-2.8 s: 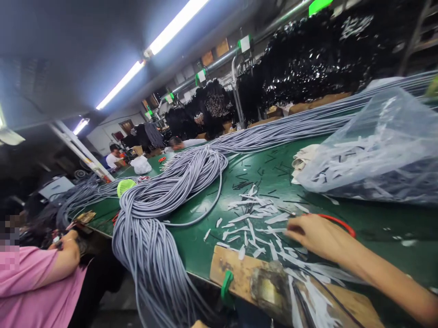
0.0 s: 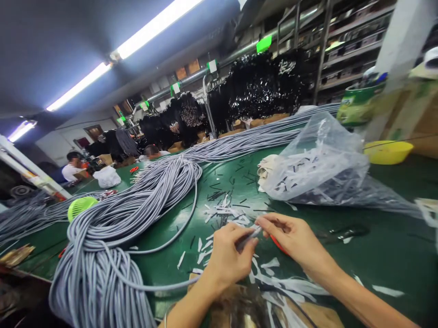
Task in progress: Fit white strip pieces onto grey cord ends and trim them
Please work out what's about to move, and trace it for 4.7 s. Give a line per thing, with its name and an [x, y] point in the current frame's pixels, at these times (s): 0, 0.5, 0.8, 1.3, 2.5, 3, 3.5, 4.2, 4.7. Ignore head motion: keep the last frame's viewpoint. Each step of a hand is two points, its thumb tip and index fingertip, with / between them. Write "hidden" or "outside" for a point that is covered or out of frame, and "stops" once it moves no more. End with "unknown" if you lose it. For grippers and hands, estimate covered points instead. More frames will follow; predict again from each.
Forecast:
grey cord: [164, 288] [162, 288] [164, 286] [165, 284] [164, 279] [161, 280] [157, 279] [161, 277] [155, 277]
white strip piece: [256, 230] [246, 219] [246, 219] [247, 219] [248, 227] [246, 226] [243, 221] [247, 225] [226, 208]
left hand: [254, 239]/[259, 235] [244, 225]/[251, 225] [244, 225]/[248, 225] [248, 226]/[252, 229] [241, 228]/[253, 241] [244, 228]/[252, 246] [233, 225]/[244, 231] [237, 227]/[246, 228] [226, 216]/[232, 236]
right hand: [252, 217]/[255, 228] [255, 220]/[255, 222] [253, 227]/[251, 238] [254, 226]/[258, 244] [251, 229]/[247, 238] [248, 226]/[246, 236] [257, 227]/[253, 229] [256, 229]/[252, 234] [248, 266]/[248, 278]

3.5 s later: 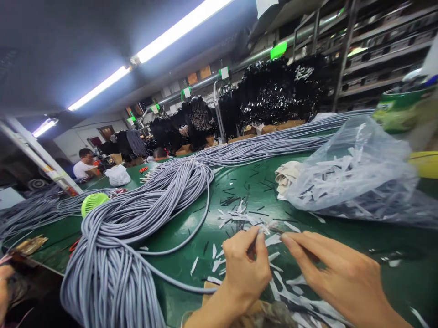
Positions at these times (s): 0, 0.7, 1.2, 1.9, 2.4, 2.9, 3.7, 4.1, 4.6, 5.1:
grey cord: [174, 283] [179, 283] [171, 280] [179, 288] [176, 290] [180, 282] [175, 283] [180, 280] [182, 276] [182, 276]
white strip piece: [268, 229] [273, 234] [246, 214] [268, 229] [259, 223] [268, 229] [244, 211] [270, 227] [277, 234] [271, 228]
left hand: [257, 232]/[269, 240] [263, 235]/[271, 236] [246, 222]/[253, 244] [262, 234]/[267, 229] [252, 228]/[262, 232] [267, 229]/[273, 251] [248, 217]/[253, 227] [273, 227]/[268, 245] [282, 236]/[280, 250] [281, 236]/[273, 245]
right hand: [290, 237]/[279, 239] [288, 239]/[279, 244] [278, 280]/[275, 293] [278, 234]/[276, 248] [276, 264]/[267, 273] [284, 233]/[279, 243] [267, 269]/[267, 281] [267, 229]/[263, 231] [284, 221]/[279, 228] [274, 232]/[269, 233]

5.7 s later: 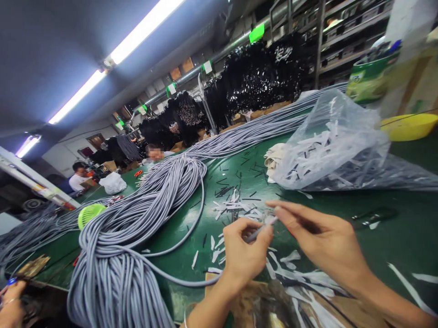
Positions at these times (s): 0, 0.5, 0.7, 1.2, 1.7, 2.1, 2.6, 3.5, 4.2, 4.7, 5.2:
grey cord: [178, 282] [178, 280] [178, 273] [178, 275] [178, 272] [178, 271] [178, 270] [179, 274] [180, 274] [179, 265] [203, 252]
white strip piece: [268, 220] [258, 216] [259, 217] [258, 216] [265, 222] [258, 220] [262, 212] [264, 219] [263, 214] [266, 217] [267, 214]
left hand: [269, 225]/[269, 236] [258, 217]/[261, 243] [272, 223]/[261, 232] [262, 212]/[260, 229] [266, 217]/[266, 234] [260, 214]/[261, 227] [266, 221]/[257, 220] [262, 226]/[264, 222] [258, 221]/[259, 214] [269, 225]/[266, 225] [267, 224]/[252, 216]
right hand: [272, 208]/[262, 208] [255, 219]/[257, 224] [261, 217]/[260, 224] [261, 217]/[260, 224] [261, 210]/[261, 217] [255, 225]/[246, 229] [279, 213]/[272, 217] [267, 219]/[265, 216] [264, 216]/[267, 226] [260, 225]/[262, 232] [266, 222]/[279, 240]

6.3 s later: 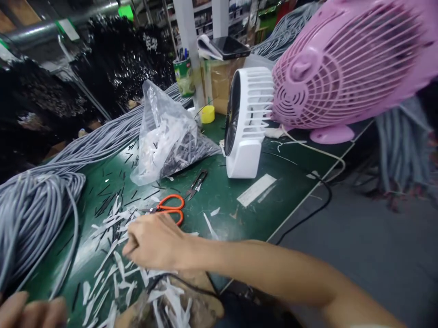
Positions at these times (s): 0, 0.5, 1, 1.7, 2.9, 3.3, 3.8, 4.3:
white strip piece: hidden [121, 255] [115, 249] [115, 252] [109, 244] [111, 241] [110, 242] [104, 244]
right hand: [118, 253]/[124, 252] [116, 246]/[127, 258] [92, 265]/[136, 258] [88, 254]/[138, 245] [106, 262]/[134, 276] [103, 264]/[133, 280] [89, 261]/[130, 266] [96, 260]/[107, 259]

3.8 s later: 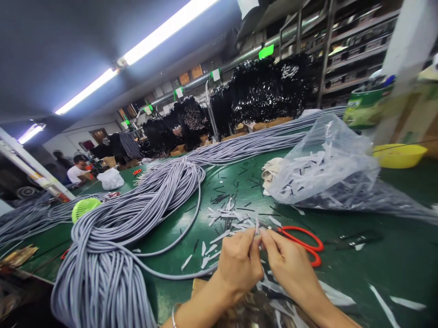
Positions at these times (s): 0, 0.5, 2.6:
white strip piece: [257, 223] [250, 222] [260, 243]
left hand: [253, 235]/[263, 235] [246, 231]/[255, 227] [256, 239]/[258, 249]
right hand: [260, 225]/[267, 254] [261, 228]/[250, 233] [293, 246]/[268, 246]

